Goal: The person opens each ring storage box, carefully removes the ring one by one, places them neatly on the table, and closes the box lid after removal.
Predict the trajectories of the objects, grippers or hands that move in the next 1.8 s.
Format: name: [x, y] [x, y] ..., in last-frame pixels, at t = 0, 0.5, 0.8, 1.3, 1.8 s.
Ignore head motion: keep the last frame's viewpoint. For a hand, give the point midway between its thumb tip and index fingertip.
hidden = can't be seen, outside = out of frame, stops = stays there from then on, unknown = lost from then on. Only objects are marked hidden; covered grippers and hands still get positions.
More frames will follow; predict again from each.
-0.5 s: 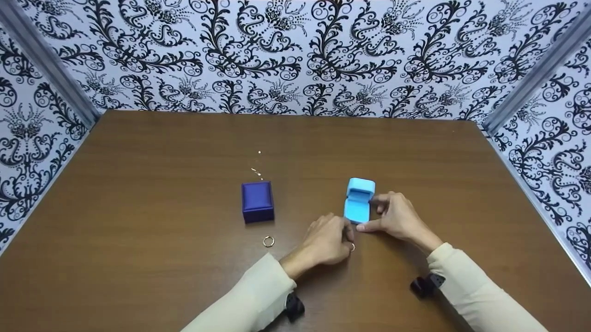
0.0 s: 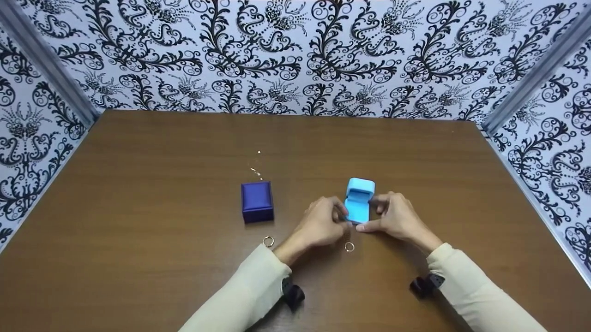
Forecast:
left hand: [350, 224] [355, 186] [358, 186] [362, 192] [362, 195]

